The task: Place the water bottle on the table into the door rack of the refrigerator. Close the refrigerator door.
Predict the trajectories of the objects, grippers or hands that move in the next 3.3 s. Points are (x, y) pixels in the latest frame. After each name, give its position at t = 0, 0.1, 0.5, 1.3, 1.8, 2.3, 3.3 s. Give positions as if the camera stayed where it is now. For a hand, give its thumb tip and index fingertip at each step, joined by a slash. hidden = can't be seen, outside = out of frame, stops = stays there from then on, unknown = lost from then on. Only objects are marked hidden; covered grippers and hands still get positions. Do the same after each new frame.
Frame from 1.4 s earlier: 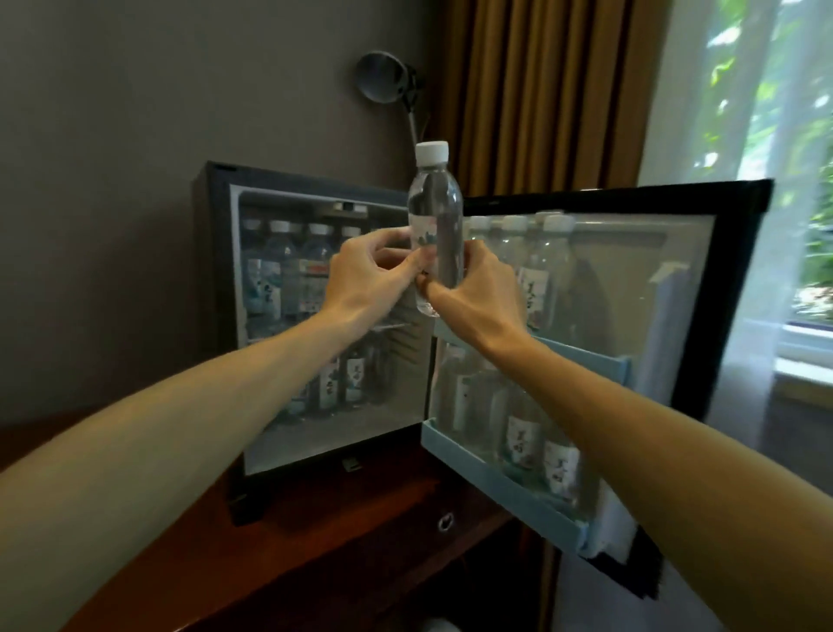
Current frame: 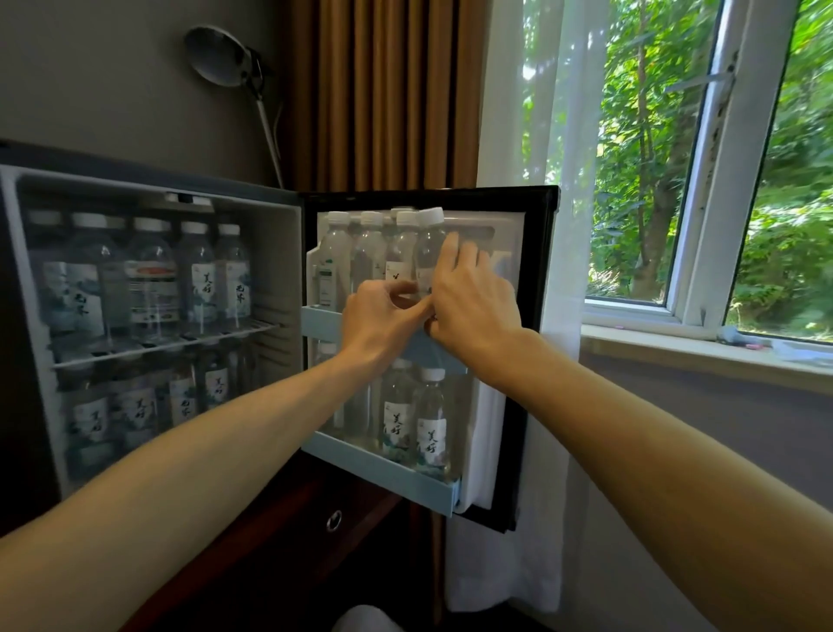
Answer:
clear water bottle with white cap: (431, 276) (436, 279) (468, 295) (468, 295) hidden hidden hidden
dark gray mini fridge door: (423, 354) (423, 354) (423, 354) (441, 366) (296, 387) (232, 341) (219, 324)
left hand: (443, 292)/(425, 291) (444, 292)/(422, 287) (462, 288)/(433, 289) (374, 280)/(385, 315) (205, 305)/(211, 305) (95, 341)/(36, 316) (32, 349)/outside
right hand: (435, 309)/(455, 229) (435, 301)/(459, 242) (460, 304)/(489, 249) (506, 335)/(509, 322) (344, 348)/(342, 308) (156, 367)/(176, 298) (78, 374)/(96, 301)

